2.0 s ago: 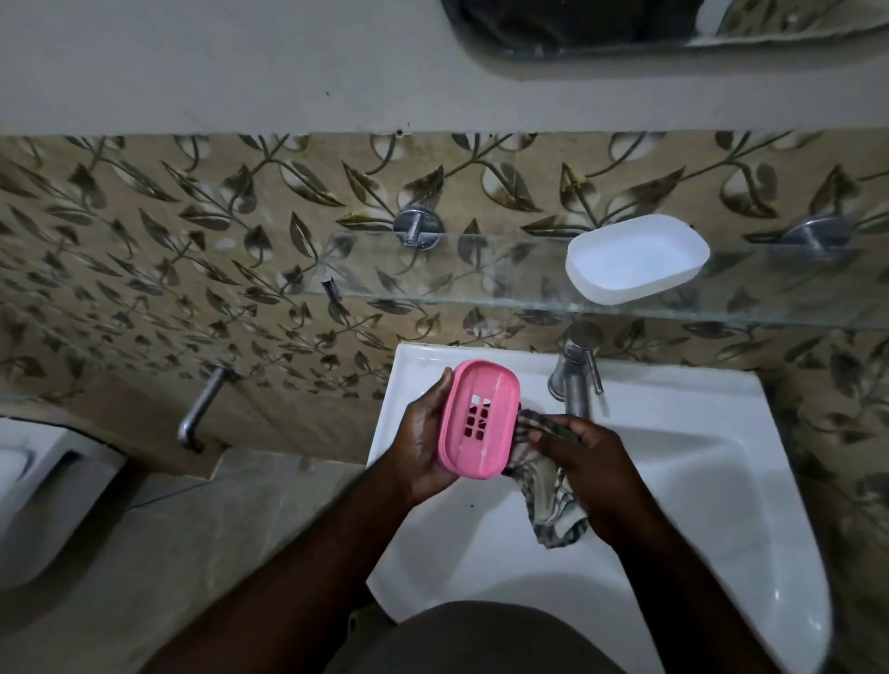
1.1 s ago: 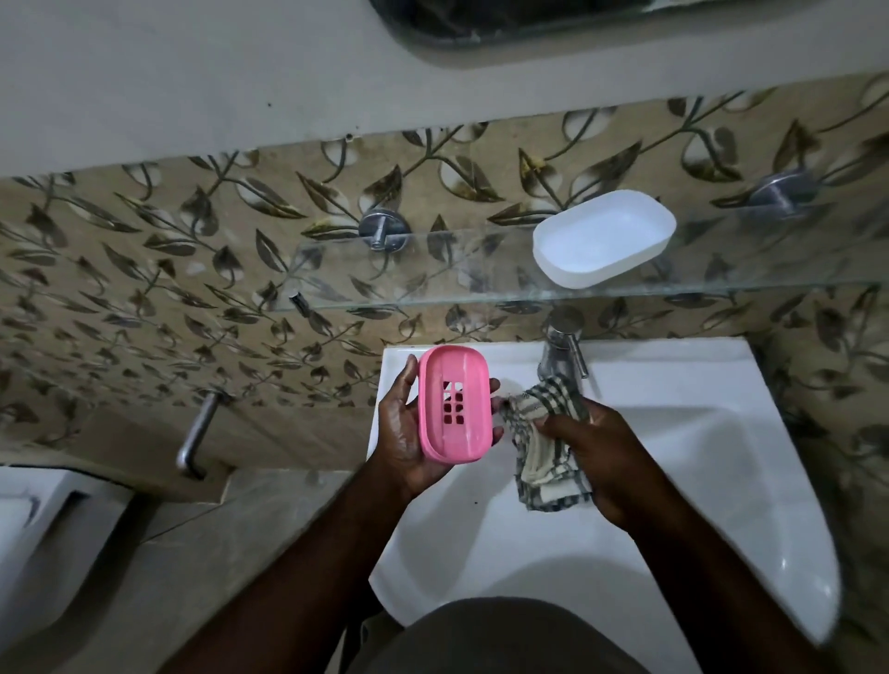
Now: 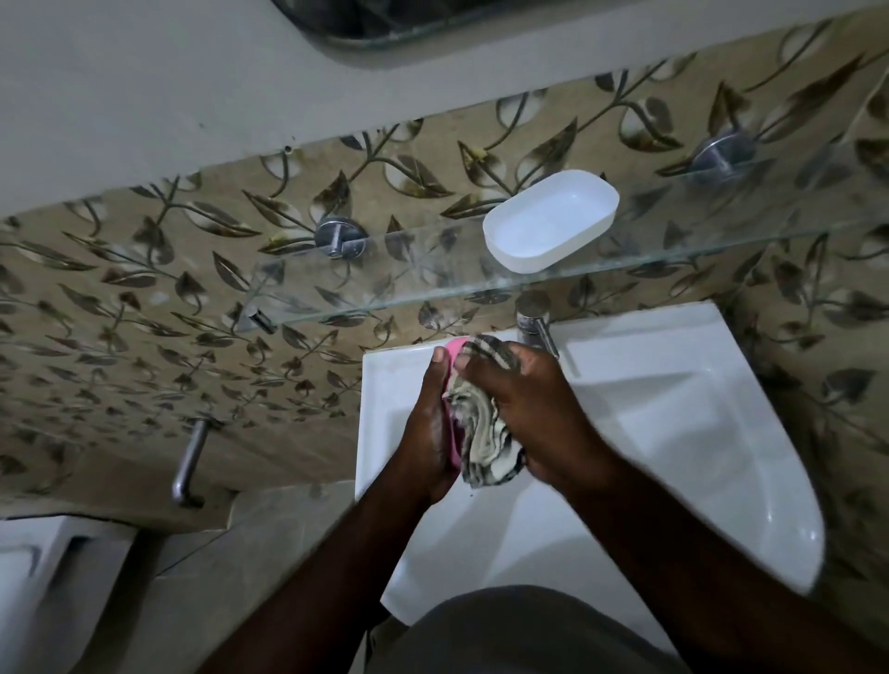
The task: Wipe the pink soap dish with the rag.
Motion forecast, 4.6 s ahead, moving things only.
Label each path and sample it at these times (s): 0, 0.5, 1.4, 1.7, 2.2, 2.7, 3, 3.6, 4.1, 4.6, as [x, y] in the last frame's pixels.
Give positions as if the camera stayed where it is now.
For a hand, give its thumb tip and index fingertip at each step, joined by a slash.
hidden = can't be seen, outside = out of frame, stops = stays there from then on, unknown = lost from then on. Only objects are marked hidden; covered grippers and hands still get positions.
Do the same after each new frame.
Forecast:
pink soap dish: [456, 403] [462, 382] [435, 375] [451, 354] [428, 365] [416, 370] [411, 371] [412, 388] [403, 384] [411, 403]
checkered rag: [482, 414] [483, 445] [469, 469] [473, 444] [441, 465] [420, 454] [405, 485] [419, 452] [407, 448] [410, 456]
left hand: [451, 354]/[507, 364] [451, 348]/[486, 366] [404, 339]/[459, 360] [425, 331]/[480, 355] [397, 340]/[447, 347] [378, 328]/[431, 332] [380, 340]/[430, 345] [377, 345]/[432, 360] [360, 346]/[427, 351] [394, 351]/[441, 373]
right hand: [461, 359]/[456, 359] [448, 401]/[443, 401] [422, 440]/[428, 445] [432, 399]/[439, 408] [409, 449]/[423, 425] [404, 431]/[418, 461] [399, 453]/[388, 437] [410, 442]/[417, 440] [392, 443]/[387, 435] [395, 466]/[401, 451]

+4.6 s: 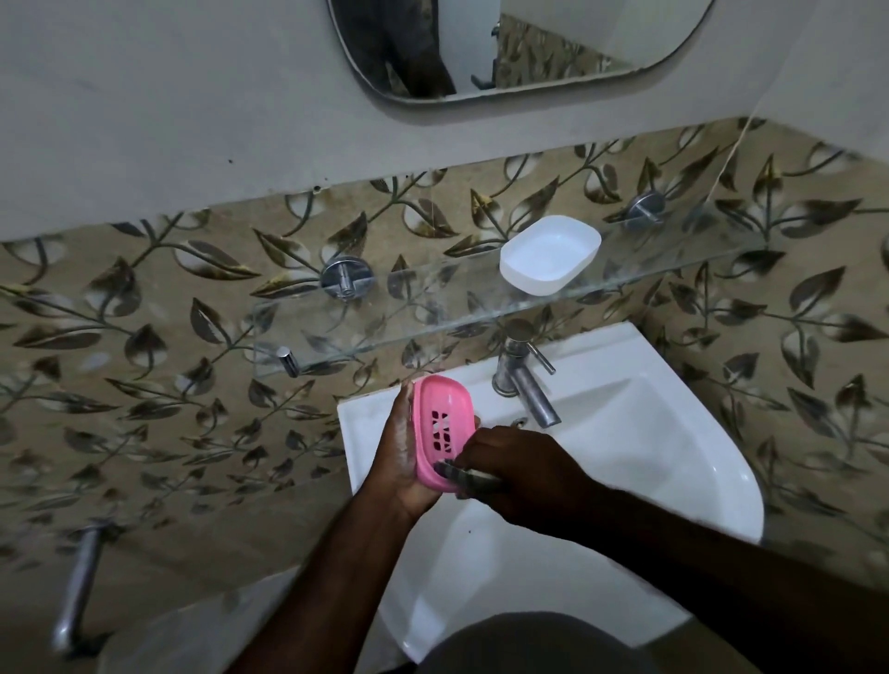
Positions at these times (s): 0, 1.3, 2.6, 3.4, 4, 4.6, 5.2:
pink soap dish: [443, 431] [431, 403] [432, 413] [433, 396] [424, 403] [427, 421] [423, 430]
checkered rag: [468, 478] [454, 493] [462, 466] [487, 462] [456, 449] [497, 438] [433, 444]
left hand: [420, 382]/[467, 397] [420, 391]/[442, 376] [424, 397]/[447, 385] [388, 377]/[459, 381] [397, 366]/[444, 380] [387, 386]/[447, 388] [398, 388]/[454, 398]
right hand: [457, 492]/[454, 477] [439, 459]/[433, 444] [454, 464]/[437, 445] [459, 439]/[457, 437] [445, 451]/[440, 445] [482, 416]/[468, 399] [441, 450]/[413, 437]

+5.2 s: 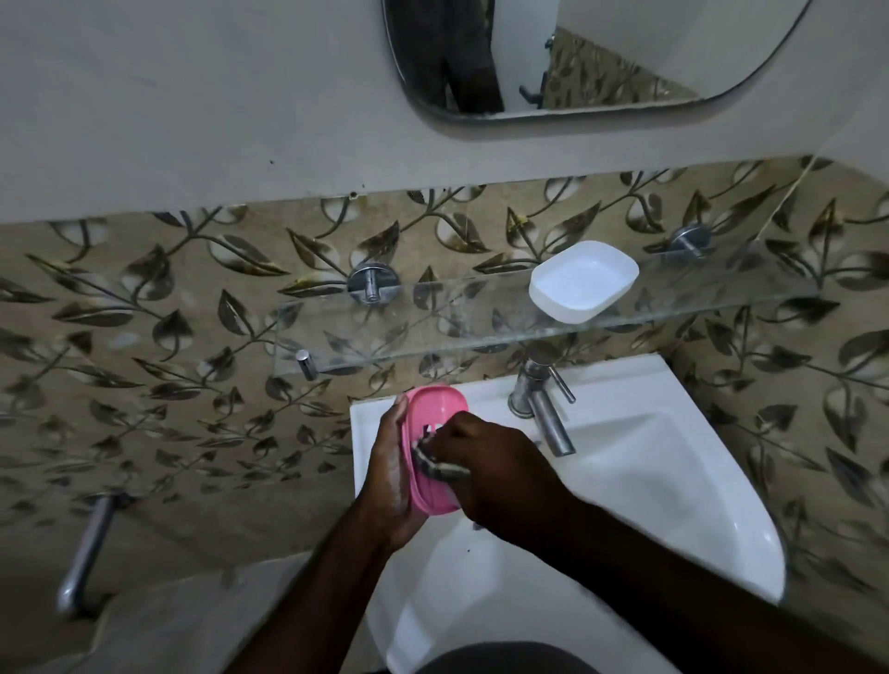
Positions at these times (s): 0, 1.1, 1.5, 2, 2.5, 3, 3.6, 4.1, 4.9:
pink soap dish: [432, 447] [452, 448] [456, 460] [442, 452] [440, 441] [424, 441] [451, 433] [449, 439] [441, 448]
checkered rag: [440, 464] [472, 453] [471, 448] [463, 479] [522, 462] [433, 477] [469, 459] [469, 486] [466, 469]
left hand: [411, 402]/[467, 418] [437, 398]/[481, 410] [435, 407]/[482, 408] [423, 406]/[481, 418] [403, 407]/[458, 403] [401, 403]/[458, 413] [420, 390]/[470, 405] [426, 392]/[471, 414] [425, 397]/[477, 409]
right hand: [448, 472]/[421, 454] [462, 436]/[457, 429] [466, 417]/[465, 404] [456, 445]/[464, 454] [503, 451]/[496, 422] [439, 488]/[415, 467] [474, 461]/[442, 449] [455, 487]/[440, 467] [448, 442]/[447, 426]

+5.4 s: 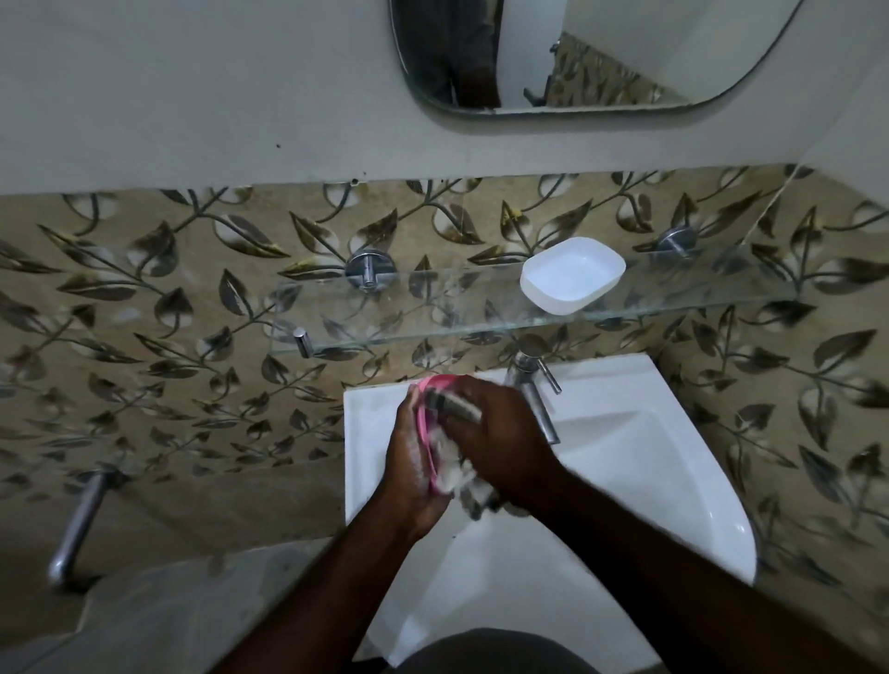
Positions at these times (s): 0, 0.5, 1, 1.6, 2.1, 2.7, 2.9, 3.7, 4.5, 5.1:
pink soap dish: [432, 428] [449, 428] [443, 421] [447, 441] [454, 410] [447, 413] [444, 422] [447, 409] [440, 412] [455, 404]
checkered rag: [451, 449] [479, 499] [460, 479] [529, 431] [522, 430] [444, 421] [469, 393] [484, 389] [476, 402] [504, 421]
left hand: [431, 384]/[467, 398] [426, 390]/[478, 411] [420, 372]/[459, 397] [420, 399]/[474, 412] [436, 402]/[466, 392] [450, 429]/[466, 426] [446, 431]/[456, 411] [449, 427]/[460, 396] [449, 419]/[456, 398] [473, 436]/[464, 419]
right hand: [442, 414]/[436, 405] [446, 455]/[480, 466] [451, 470]/[443, 455] [516, 383]/[518, 374] [506, 392]/[508, 373] [452, 443]/[432, 400] [475, 406]/[454, 363] [489, 394]/[475, 354] [485, 405]/[463, 355] [498, 382]/[486, 355]

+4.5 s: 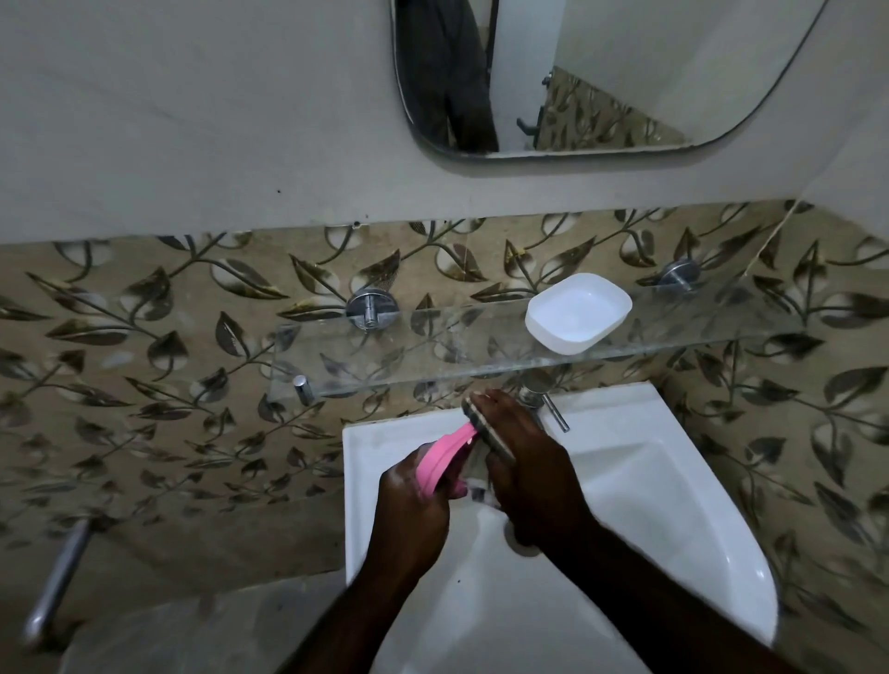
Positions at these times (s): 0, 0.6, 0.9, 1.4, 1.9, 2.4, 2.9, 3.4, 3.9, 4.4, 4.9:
pink soap dish: [446, 457] [462, 450] [459, 451] [451, 460] [442, 468] [450, 435] [463, 450] [451, 469] [443, 466] [449, 455] [447, 462]
checkered rag: [483, 447] [514, 467] [490, 451] [446, 448] [449, 443] [478, 472] [511, 445] [454, 476] [481, 459] [485, 451] [490, 475]
left hand: [456, 464]/[463, 443] [482, 486]/[471, 465] [470, 455]/[474, 478] [454, 462]/[468, 478] [455, 453]/[470, 465] [453, 444]/[453, 453] [472, 454]/[473, 447] [463, 474]/[466, 480] [458, 465]/[460, 459] [457, 458]/[466, 443] [448, 469]/[455, 444]
right hand: [493, 451]/[469, 397] [505, 425]/[493, 397] [492, 445]/[466, 405] [443, 462]/[420, 427] [459, 458]/[422, 419] [481, 435]/[459, 385] [507, 446]/[491, 415] [467, 479]/[431, 446] [481, 449]/[451, 411] [492, 436]/[469, 392] [489, 440]/[468, 405]

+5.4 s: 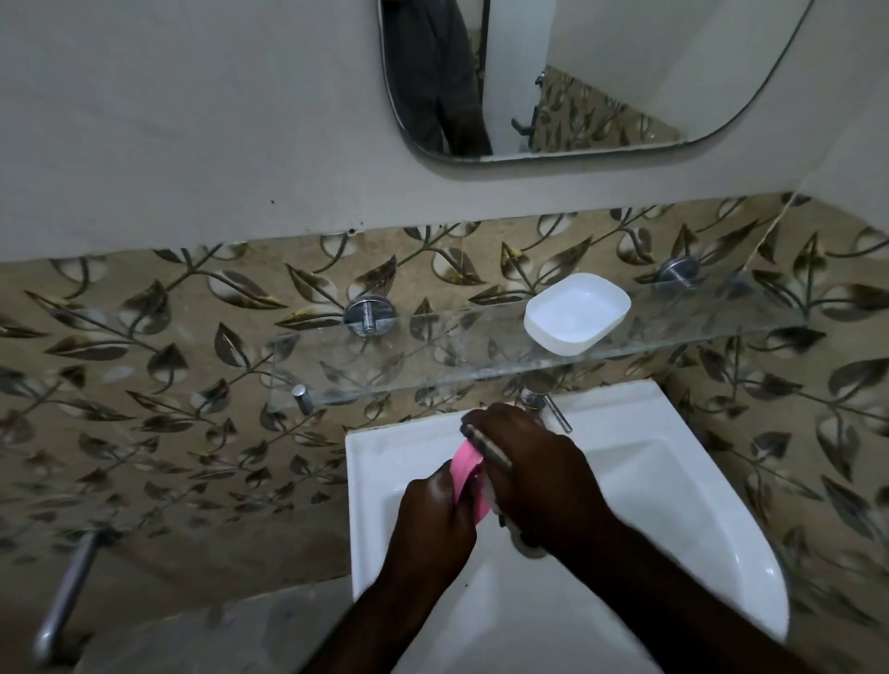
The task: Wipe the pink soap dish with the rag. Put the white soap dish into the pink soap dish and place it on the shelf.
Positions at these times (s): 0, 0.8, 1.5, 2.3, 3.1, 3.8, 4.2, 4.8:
pink soap dish: [468, 474] [413, 428] [389, 374] [413, 352] [447, 341] [474, 346] [487, 389] [450, 369]
checkered rag: [486, 449] [506, 501] [474, 324] [485, 338] [528, 339] hidden hidden hidden
white soap dish: [576, 313] [576, 313] [576, 313] [576, 313] [631, 294] [626, 365] [550, 373] [491, 358]
left hand: [472, 475]/[479, 491] [414, 429]/[409, 423] [383, 373]/[379, 354] [412, 344]/[408, 328] [416, 312]/[436, 318] [445, 300]/[462, 300] [474, 325]/[492, 298] [450, 327]/[482, 310]
right hand: [483, 455]/[461, 423] [496, 464]/[503, 437] [476, 276]/[476, 272] [493, 320]/[490, 301] [575, 369]/[583, 326] [523, 382]/[518, 326] [518, 264]/[519, 265] [458, 325]/[474, 266]

